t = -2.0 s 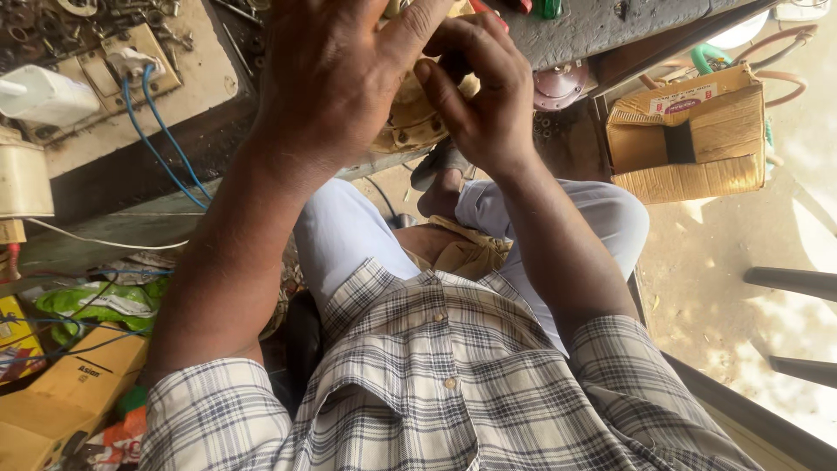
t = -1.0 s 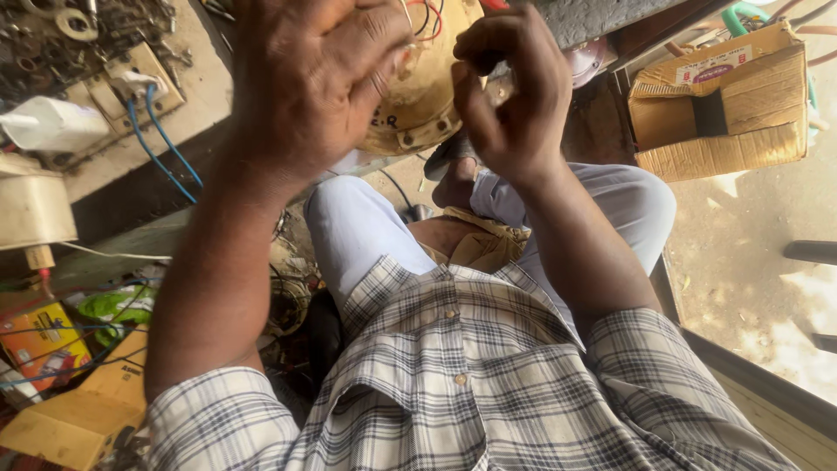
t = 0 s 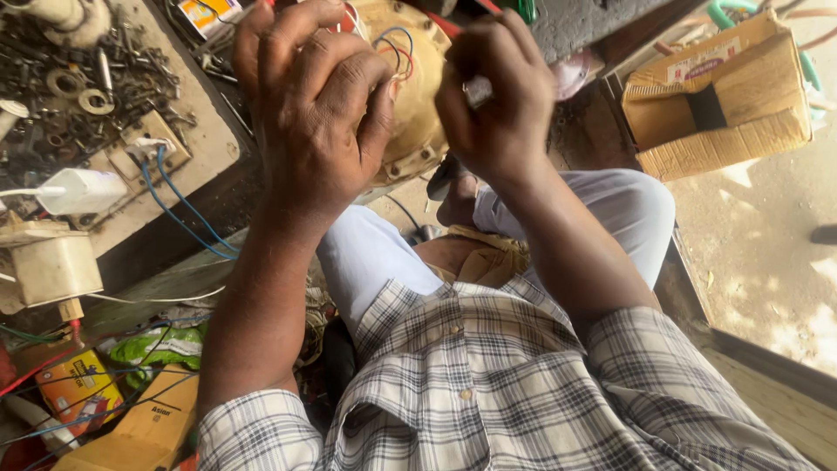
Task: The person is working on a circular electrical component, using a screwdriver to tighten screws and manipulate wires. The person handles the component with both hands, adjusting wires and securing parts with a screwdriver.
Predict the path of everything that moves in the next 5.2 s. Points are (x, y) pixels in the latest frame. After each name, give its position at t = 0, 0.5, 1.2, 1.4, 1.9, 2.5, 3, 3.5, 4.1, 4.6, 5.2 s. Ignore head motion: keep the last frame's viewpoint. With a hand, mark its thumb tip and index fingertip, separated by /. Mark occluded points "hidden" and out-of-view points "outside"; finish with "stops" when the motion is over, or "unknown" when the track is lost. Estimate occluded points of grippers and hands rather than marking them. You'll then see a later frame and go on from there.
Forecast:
left hand: (392, 84)/(383, 72) (396, 94)/(395, 84) (372, 113)/(381, 103) (382, 113)/(383, 106) (387, 104)/(389, 101) (392, 96)/(391, 80) (388, 83)/(381, 72) (374, 97)/(361, 60) (322, 120)/(294, 88) unknown
right hand: (452, 66)/(456, 59) (419, 104)/(416, 77) (404, 110)/(403, 106) (403, 112)/(404, 107) (407, 108)/(409, 108) (429, 108)/(427, 79) (400, 89)/(399, 69) (459, 150)/(459, 141) (500, 204)/(500, 197) (560, 249)/(560, 242) (460, 213)/(464, 201)

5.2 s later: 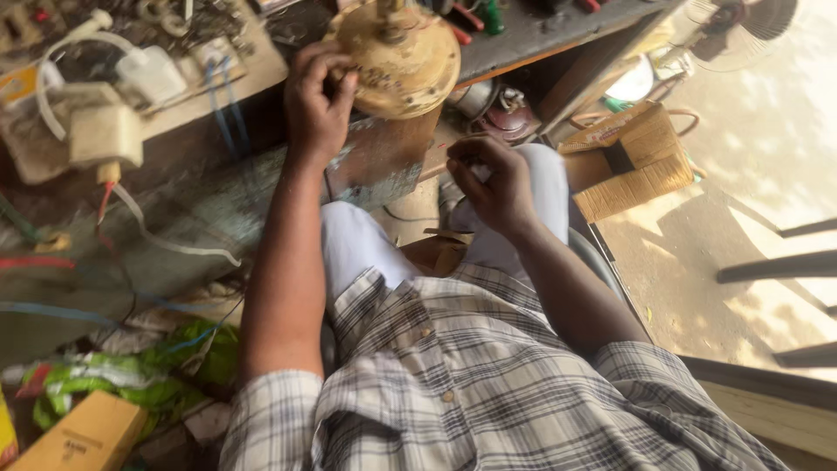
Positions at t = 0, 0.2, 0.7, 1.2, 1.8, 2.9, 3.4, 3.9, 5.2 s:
flat metal hacksaw blade: hidden hidden hidden hidden hidden (489, 41) (490, 25) (489, 35) (526, 49)
thin coloured lead wires of the fan motor: (418, 11) (418, 11) (418, 11) (415, 36) (413, 28) (418, 14) (418, 14) (418, 14) hidden
left hand: (360, 62)/(351, 48) (356, 74)/(346, 60) (355, 95)/(344, 81) (355, 129)/(342, 115) (343, 111)/(333, 97) (387, 104)/(335, 46) (394, 95)/(347, 50) (387, 69)/(345, 26) (405, 44)/(406, 55)
right hand: (452, 164)/(455, 153) (448, 156)/(452, 144) (461, 41)/(463, 30) (438, 84)/(441, 66) (423, 74)/(433, 35) (515, 23)/(524, 3) (494, 50)/(502, 26) (499, 49)/(499, 17) (538, 90)/(533, 70)

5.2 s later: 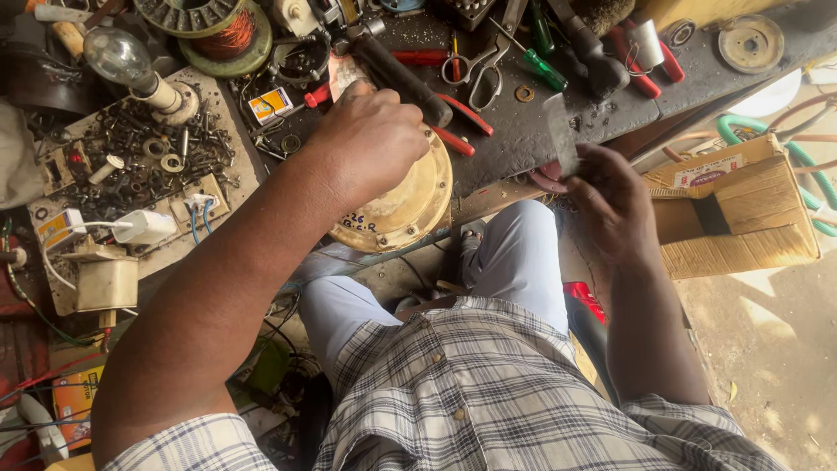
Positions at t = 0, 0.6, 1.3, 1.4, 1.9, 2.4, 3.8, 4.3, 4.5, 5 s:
flat metal hacksaw blade: (561, 135) (430, 173) (423, 169) (422, 171) (430, 183) (436, 189) (458, 194) (442, 190) (435, 180) (430, 136)
thin coloured lead wires of the fan motor: hidden (402, 167) (427, 142) (427, 144) (430, 146) (426, 156) (420, 159) (422, 160) (418, 158) (415, 135)
left hand: (404, 150)/(409, 156) (411, 155)/(418, 145) (418, 145)/(421, 134) (418, 144)/(420, 135) (421, 152)/(427, 139) (420, 154)/(426, 144) (416, 155)/(421, 143) (419, 162)/(426, 146) (417, 168)/(418, 147) (424, 146)/(421, 126)
right hand: (572, 184)/(569, 157) (442, 182)/(447, 154) (426, 166)/(440, 149) (426, 167)/(448, 155) (426, 167)/(452, 160) (422, 172)/(453, 166) (431, 183)/(459, 177) (428, 175)/(435, 161) (423, 165)/(430, 154) (461, 142)/(452, 122)

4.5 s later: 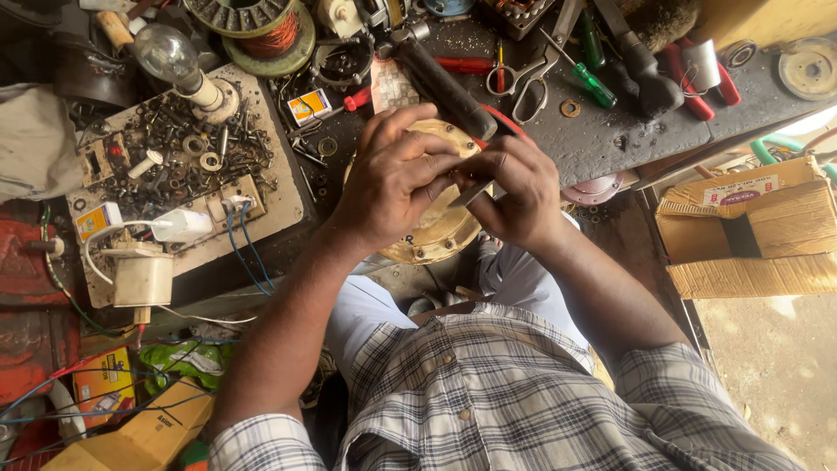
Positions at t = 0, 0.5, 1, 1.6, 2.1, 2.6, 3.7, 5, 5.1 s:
flat metal hacksaw blade: (473, 192) (472, 148) (460, 137) (468, 129) (465, 132) (471, 126) (475, 126) (495, 178) (492, 182)
thin coloured lead wires of the fan motor: (458, 170) (458, 147) (455, 144) (459, 142) (457, 146) (460, 141) (462, 142) hidden hidden
left hand: (455, 179)/(458, 158) (465, 158)/(462, 137) (464, 155)/(467, 126) (464, 158)/(469, 127) (461, 160)/(468, 121) (459, 160)/(467, 122) (461, 161)/(468, 124) (486, 171)/(493, 162) (487, 171)/(493, 164)
right hand: (462, 176)/(471, 166) (503, 156)/(497, 136) (488, 143)/(478, 120) (491, 138)/(483, 112) (489, 139)/(483, 116) (490, 135)/(484, 115) (491, 139)/(483, 118) (497, 165)/(501, 136) (496, 171)/(501, 141)

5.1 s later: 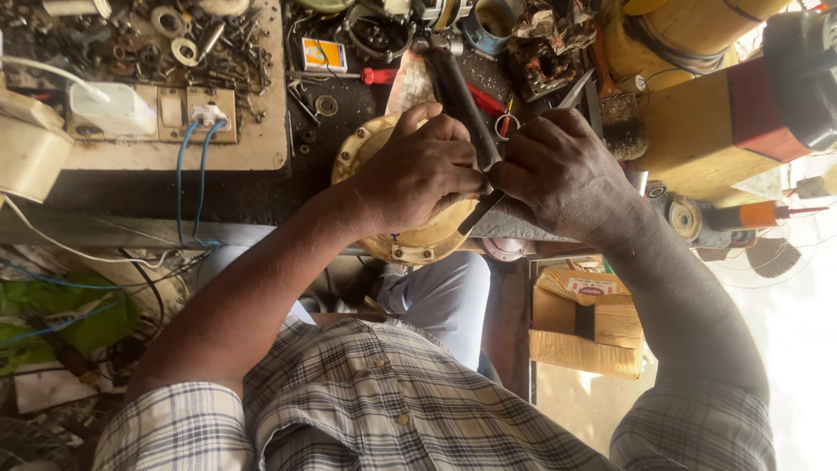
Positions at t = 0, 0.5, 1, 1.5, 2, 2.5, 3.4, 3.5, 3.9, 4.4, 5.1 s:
flat metal hacksaw blade: (481, 211) (503, 227) (502, 232) (510, 210) (506, 184) (486, 184) (498, 203) (491, 197) (518, 174) (529, 162) (537, 174)
thin coloured lead wires of the fan motor: hidden hidden hidden hidden (471, 195) (458, 186) (460, 198) (459, 198) (451, 192) (440, 184) (445, 188)
left hand: (470, 199)/(479, 195) (478, 197)/(485, 197) (482, 195)/(487, 196) (477, 197)/(484, 192) (462, 187)/(475, 182) (451, 192)/(459, 183) (453, 199)/(460, 189) (452, 198)/(460, 189) (452, 196)/(462, 178) (409, 200)/(426, 190) (434, 202)/(432, 189)
right hand: (488, 202)/(506, 178) (487, 209)/(531, 194) (486, 215)/(534, 205) (487, 232)/(497, 202) (471, 202)/(484, 172) (453, 197)/(453, 184) (450, 210)/(470, 180) (449, 210)/(465, 182) (495, 195)/(539, 169) (508, 184)/(539, 161) (456, 214)/(469, 211)

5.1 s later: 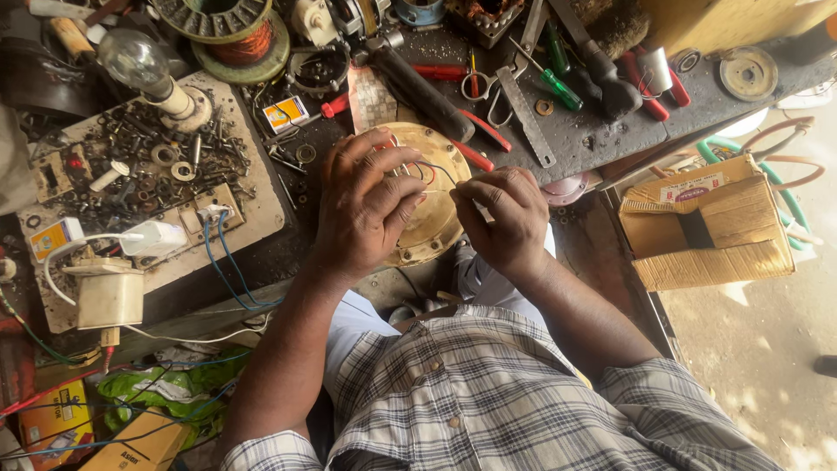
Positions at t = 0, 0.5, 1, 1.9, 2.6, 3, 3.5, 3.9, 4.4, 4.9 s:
thin coloured lead wires of the fan motor: (432, 177) (437, 178) (438, 180) (442, 176) (454, 182) stops
left hand: (424, 195)/(417, 185) (438, 195)/(432, 184) (440, 201)/(438, 191) (454, 198)/(443, 190) (458, 180)/(455, 170) (457, 177)/(452, 171) (451, 191)/(445, 179) (447, 195)/(447, 179) stops

